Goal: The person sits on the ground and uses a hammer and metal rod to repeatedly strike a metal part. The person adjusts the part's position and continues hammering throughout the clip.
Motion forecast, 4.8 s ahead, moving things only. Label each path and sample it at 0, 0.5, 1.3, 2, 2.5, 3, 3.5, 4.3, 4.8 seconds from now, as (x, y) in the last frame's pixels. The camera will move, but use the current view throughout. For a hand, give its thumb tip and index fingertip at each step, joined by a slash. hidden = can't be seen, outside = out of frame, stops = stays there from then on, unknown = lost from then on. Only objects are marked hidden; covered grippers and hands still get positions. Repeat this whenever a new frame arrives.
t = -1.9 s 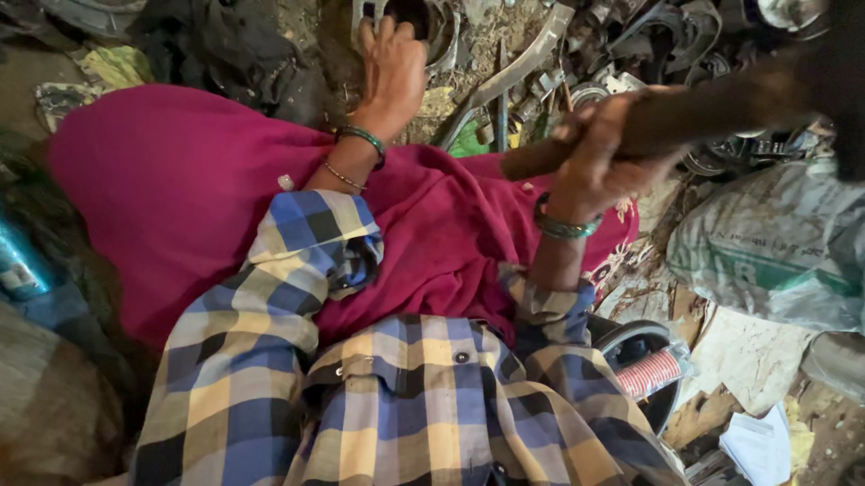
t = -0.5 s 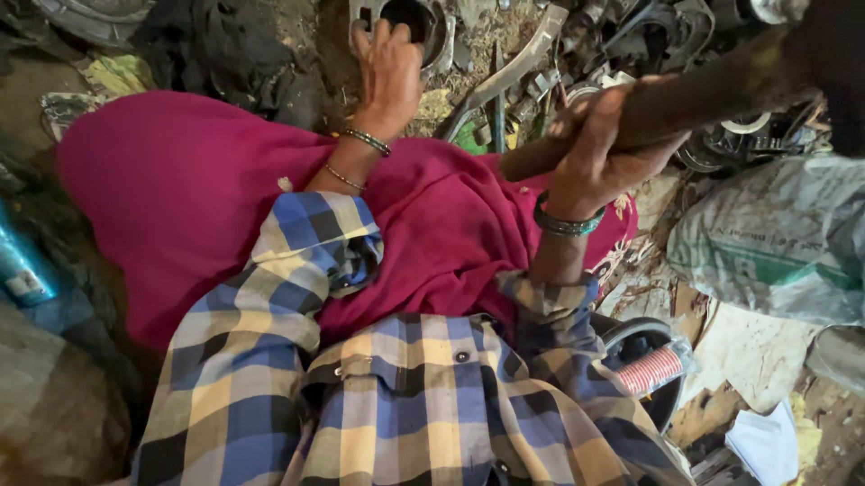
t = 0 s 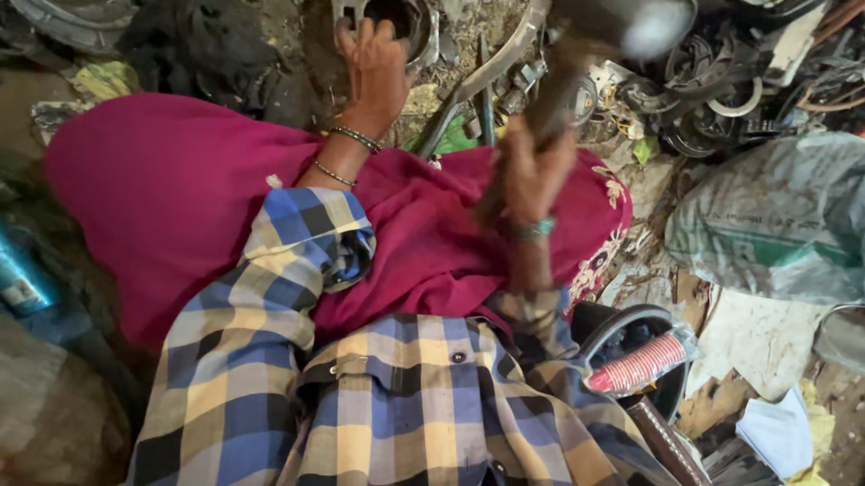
wooden-handled hammer: (565, 81) (469, 83) (476, 87) (479, 77) (609, 88) (640, 78) (465, 94) (489, 80) (560, 78)
left hand: (412, 63)/(405, 52) (403, 58)/(395, 39) (390, 58)/(399, 47) (396, 62)/(400, 53) (404, 69)/(407, 56) (405, 67)/(409, 50) (394, 46)/(400, 42) (401, 51)/(406, 37) (411, 75)/(412, 53)
right hand: (517, 119)/(536, 112) (447, 127)/(473, 115) (455, 126)/(485, 109) (459, 115)/(479, 102) (531, 108)/(556, 91) (563, 113)/(594, 93) (450, 142)/(467, 132) (462, 118)/(482, 102) (509, 101)/(525, 89)

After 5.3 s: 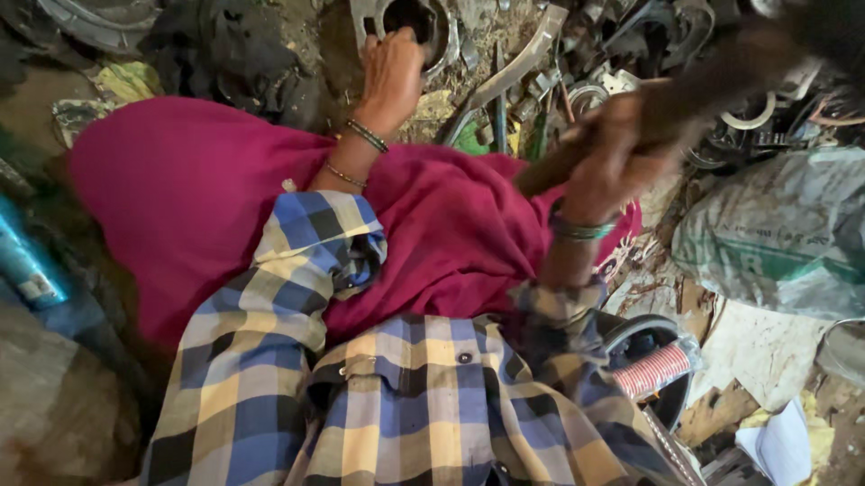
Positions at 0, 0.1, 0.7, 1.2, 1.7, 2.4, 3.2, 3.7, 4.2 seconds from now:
wooden-handled hammer: (703, 92) (734, 108) (631, 83) (485, 99) (743, 132) (758, 128) (761, 135) (577, 88) (471, 112)
left hand: (421, 74)/(423, 63) (422, 78)/(426, 61) (424, 71)/(431, 48) (414, 49)/(425, 38) (416, 55)/(434, 35) (428, 59)/(436, 37) (420, 70)/(433, 38) (418, 63)/(433, 37) (429, 37)/(426, 31)
right hand: (629, 99)/(636, 94) (640, 106)/(661, 94) (565, 113)/(579, 106) (468, 136)/(489, 122) (630, 114)/(657, 93) (654, 121)/(688, 108) (670, 122)/(707, 104) (537, 129)/(558, 115) (470, 150)/(484, 132)

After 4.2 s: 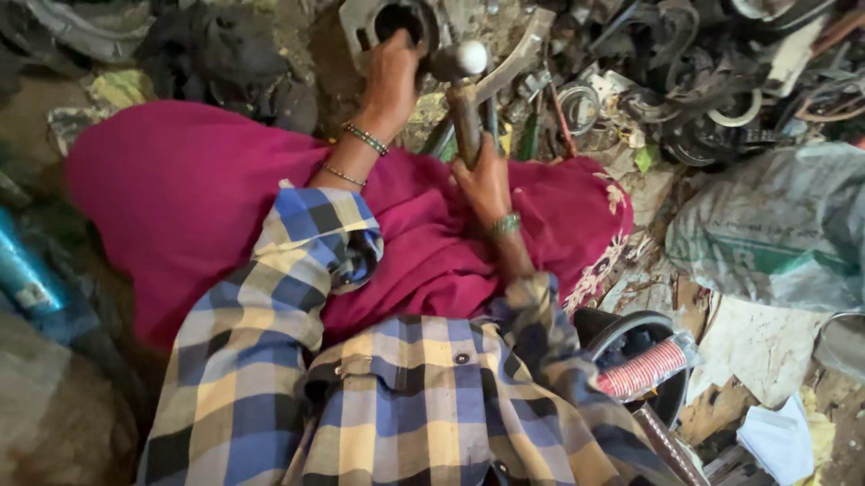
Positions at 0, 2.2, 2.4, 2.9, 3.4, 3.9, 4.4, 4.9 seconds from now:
wooden-handled hammer: (464, 115) (466, 82) (483, 103) (489, 110) stops
grey metal housing with round hole: (392, 26) (390, 29) (385, 28) (399, 40) (400, 46) (393, 42) stops
left hand: (420, 42)/(417, 36) (401, 64)/(401, 69) (395, 56)/(397, 60) (411, 49)/(407, 24) (419, 23)/(397, 20) (415, 65)/(402, 42) (418, 85)/(408, 38) (416, 85)/(408, 42)
right hand: (463, 152)/(477, 134) (468, 122)/(496, 96) (469, 138)/(480, 128) (473, 133)/(475, 132) (473, 136)/(474, 133) (472, 132)/(475, 131) (471, 122)/(470, 127) (507, 100)/(467, 114)

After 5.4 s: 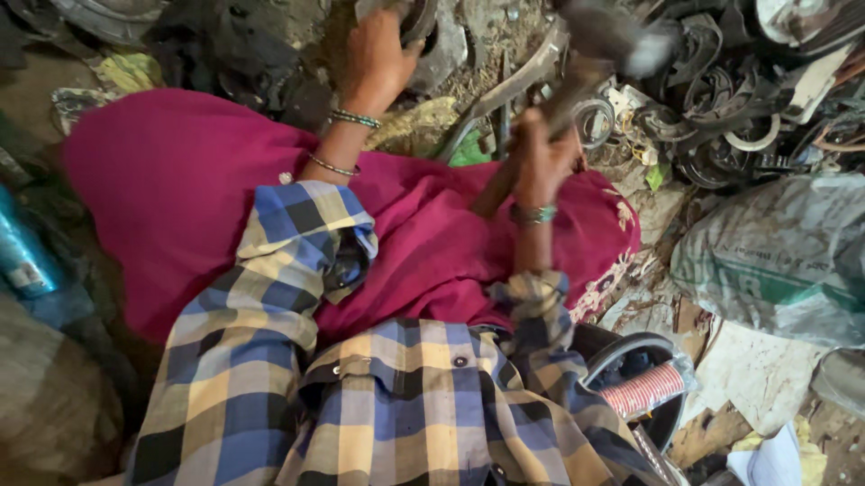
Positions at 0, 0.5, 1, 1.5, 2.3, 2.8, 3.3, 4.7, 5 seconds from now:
wooden-handled hammer: (574, 88) (564, 32) (558, 24) (551, 83) (483, 83) (658, 88) (602, 87) (602, 101) (548, 97)
left hand: (420, 39)/(404, 14) (414, 37)/(405, 12) (418, 51)/(435, 26) (432, 64)/(433, 66) (430, 71)/(431, 71) (424, 65)/(426, 70) (429, 63)/(427, 69) (431, 79)/(427, 71) (435, 73)/(428, 70)
right hand: (529, 113)/(550, 107) outside outside (511, 95)/(524, 88) (476, 103)/(494, 93) (598, 106)/(623, 89) (565, 111)/(576, 101) (553, 117)/(577, 106) (503, 103)/(525, 88)

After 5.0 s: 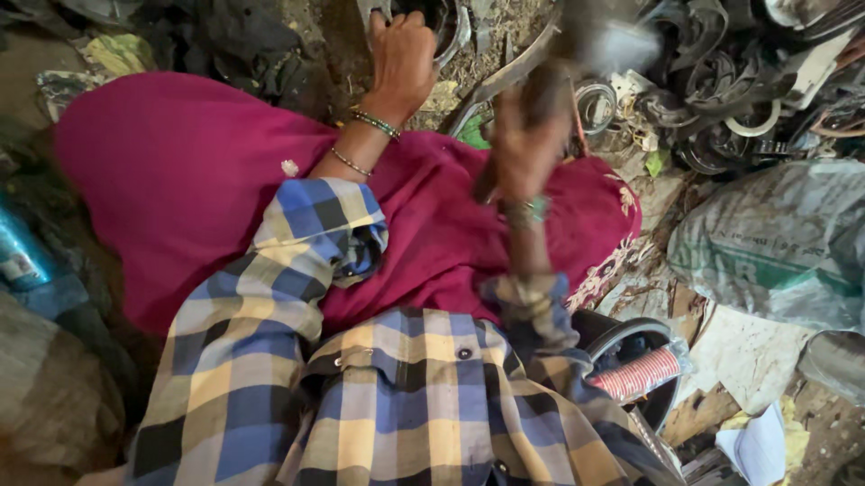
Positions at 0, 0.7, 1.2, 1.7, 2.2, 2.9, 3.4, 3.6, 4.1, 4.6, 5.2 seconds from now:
wooden-handled hammer: (551, 81) (590, 84) (704, 102) (506, 77) (551, 74) (668, 106) (587, 83) (702, 116) (572, 89) (483, 91) (603, 97)
left hand: (435, 56)/(428, 53) (425, 63)/(425, 55) (433, 67)/(427, 52) (417, 39)/(418, 35) (428, 63)/(423, 47) (421, 60)/(427, 46) (430, 68)/(433, 50) (433, 69)/(433, 46) (435, 63)/(433, 43) (424, 40)/(431, 31) (436, 36)/(424, 47)
right hand: (506, 87)/(528, 72) (532, 82)/(546, 78) (622, 97)/(663, 86) (482, 105)/(502, 94) (508, 92)/(543, 69) (595, 104)/(631, 95) (541, 107)/(574, 93) (599, 112)/(642, 98) (527, 118)/(547, 105) (460, 121)/(487, 104) (543, 89)/(573, 79)

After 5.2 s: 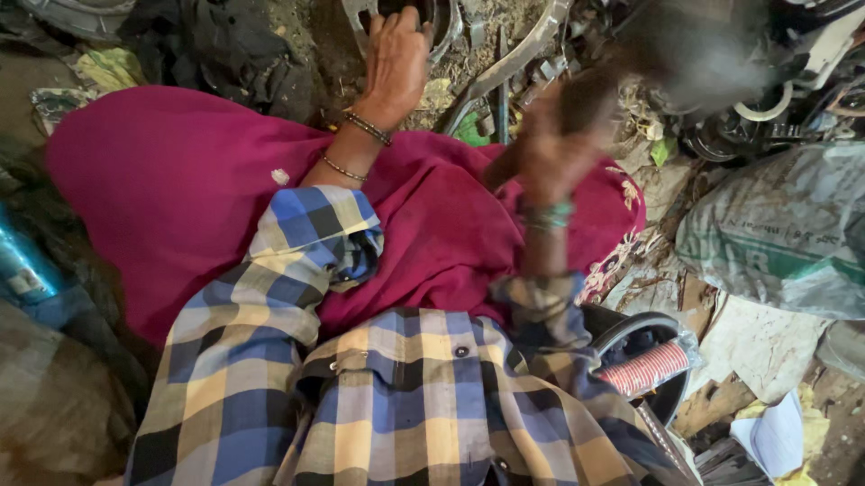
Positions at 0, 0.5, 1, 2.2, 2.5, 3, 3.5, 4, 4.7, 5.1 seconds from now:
wooden-handled hammer: (601, 88) (622, 87) (484, 93) (738, 122) (481, 92) (742, 125) (539, 88) (489, 93) (591, 91) (534, 97)
left hand: (430, 30)/(419, 43) (425, 58)/(430, 35) (406, 42)/(414, 16) (425, 59)/(431, 15) (424, 65)/(430, 20) (416, 55)/(432, 14) (417, 50)/(432, 15) (424, 23)/(427, 17) (418, 48)/(438, 17) (418, 36)/(434, 3)
right hand: (540, 82)/(570, 71) (557, 101)/(590, 84) (467, 120)/(492, 95) (625, 124)/(678, 104) (468, 120)/(489, 104) (626, 129)/(685, 114) (504, 123)/(522, 109) (474, 123)/(493, 94) (542, 89)/(573, 86) (512, 112)/(521, 106)

